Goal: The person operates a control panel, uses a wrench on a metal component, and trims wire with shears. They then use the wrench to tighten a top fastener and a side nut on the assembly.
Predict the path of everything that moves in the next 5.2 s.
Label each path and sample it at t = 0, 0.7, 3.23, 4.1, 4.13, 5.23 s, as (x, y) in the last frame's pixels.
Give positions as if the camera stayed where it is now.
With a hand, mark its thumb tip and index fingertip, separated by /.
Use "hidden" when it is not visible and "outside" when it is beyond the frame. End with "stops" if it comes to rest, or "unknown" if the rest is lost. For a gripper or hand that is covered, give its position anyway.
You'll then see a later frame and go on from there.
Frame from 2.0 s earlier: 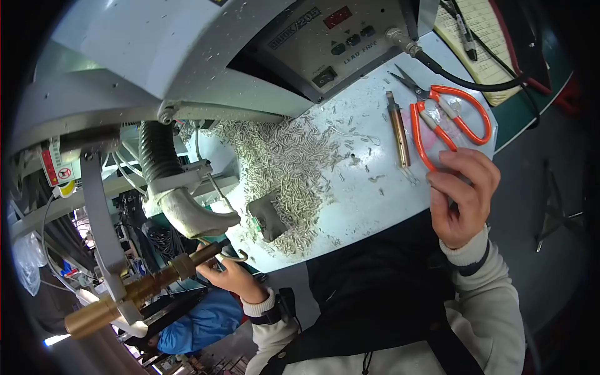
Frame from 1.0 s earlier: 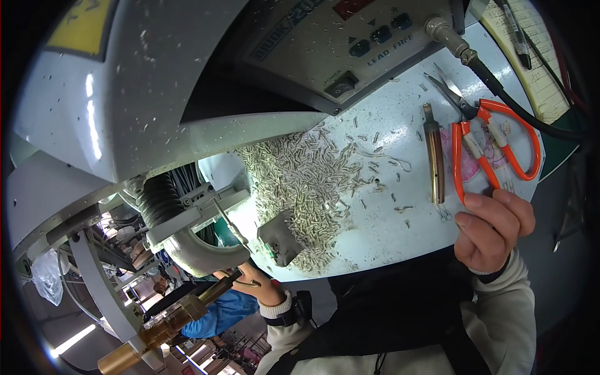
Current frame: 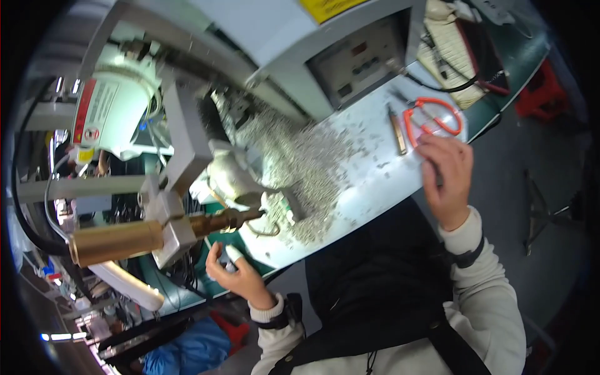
right hand: (430, 159)/(426, 147) (384, 17)/outside outside outside outside (420, 244)/(426, 253)

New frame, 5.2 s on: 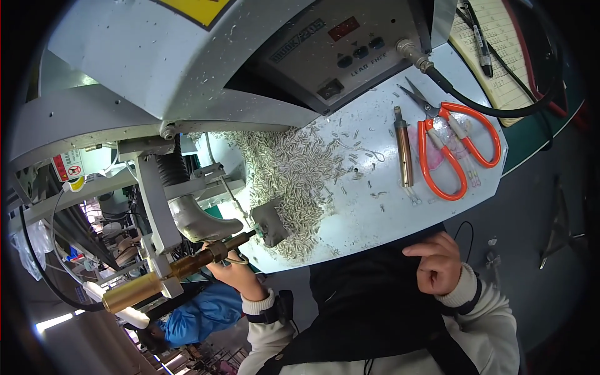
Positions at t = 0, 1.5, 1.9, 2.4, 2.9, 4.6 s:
left hand: (223, 247)/(213, 244) (237, 246)/(220, 234) stops

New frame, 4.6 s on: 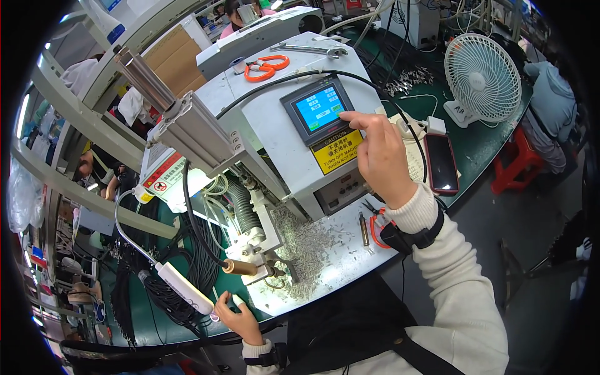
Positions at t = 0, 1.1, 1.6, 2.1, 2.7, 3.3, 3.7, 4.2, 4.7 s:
right hand: (370, 137)/(357, 121) (364, 121)/(348, 100) (354, 136)/(340, 123) (361, 141)/(347, 124) (356, 137)/(334, 118) (411, 198)/(408, 193) (405, 211)/(402, 208) (399, 215)/(395, 213) (399, 217)/(394, 216)

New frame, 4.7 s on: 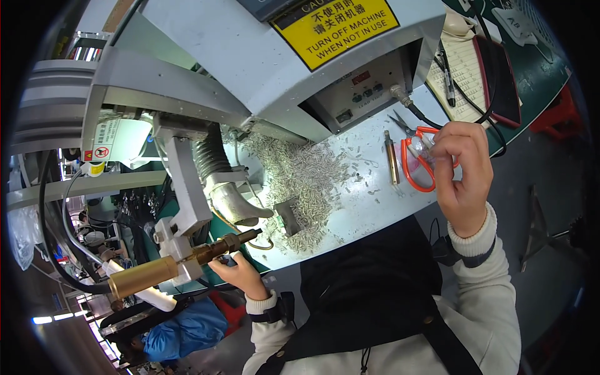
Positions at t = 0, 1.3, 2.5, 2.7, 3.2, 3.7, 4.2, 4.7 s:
silver open-end wrench: outside outside outside hidden (418, 263) (340, 271) (343, 228) (307, 242)
left hand: (231, 254)/(219, 248) (221, 253)/(214, 249) (206, 267)/(198, 264) (210, 267)/(202, 264) (225, 274)/(215, 269) (243, 286)/(231, 283) (246, 279)/(234, 275) (247, 275)/(236, 270)
right hand: (448, 151)/(442, 150) (469, 131)/(467, 118) unknown

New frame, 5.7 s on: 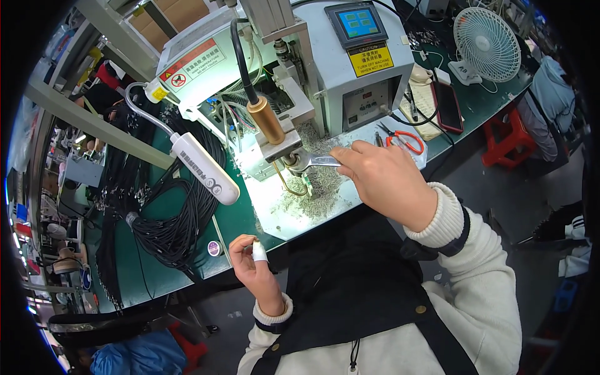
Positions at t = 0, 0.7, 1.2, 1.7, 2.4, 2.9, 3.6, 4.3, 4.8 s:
silver open-end wrench: (337, 162) (319, 208) (277, 214) (241, 205) (236, 187) (232, 188) stops
orange-handled shears: (399, 140) (399, 140) (399, 140) (399, 140) (399, 140) (404, 148) (340, 194) (330, 191) (329, 192)
left hand: (258, 248)/(251, 239) (266, 248)/(258, 242) (275, 264)/(248, 244) (220, 219)/(209, 215) (198, 188)/(195, 188) (201, 184)/(197, 186) (212, 195)/(196, 181) (202, 192)/(193, 180) (203, 188)/(192, 178)
right hand: (345, 171)/(340, 156) (316, 212)/(302, 217) (271, 219)/(259, 223) (269, 244)/(254, 244) (399, 159)/(401, 149) (410, 160)/(415, 146) (337, 205)/(347, 187) (327, 206)/(337, 193) (324, 204)/(336, 195)

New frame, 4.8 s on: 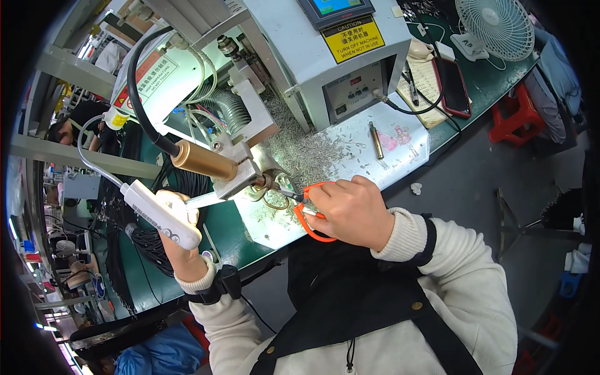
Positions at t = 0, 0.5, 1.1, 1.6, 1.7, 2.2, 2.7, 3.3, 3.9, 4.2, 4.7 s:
silver open-end wrench: (211, 199) (211, 201) (218, 213) (215, 211) (213, 210) (216, 209) (221, 203) (216, 206) stops
left hand: (182, 209)/(172, 198) (187, 216)/(173, 201) (187, 231)/(178, 224) (186, 226)/(173, 217) (187, 223)/(171, 212) (181, 215)/(178, 213) (193, 217)/(184, 206) (190, 215)/(181, 209) (182, 214)/(180, 212) (180, 215)/(180, 213) (184, 218)/(179, 209)
right hand: (312, 213)/(323, 203) (312, 208)/(324, 198) (316, 204)/(327, 193) (315, 204)/(324, 188) (316, 202)/(323, 186) (316, 203)/(323, 186) (317, 200)/(322, 185) (315, 200)/(323, 184) (318, 201)/(324, 185) (318, 200)/(324, 187) (313, 203)/(324, 187)

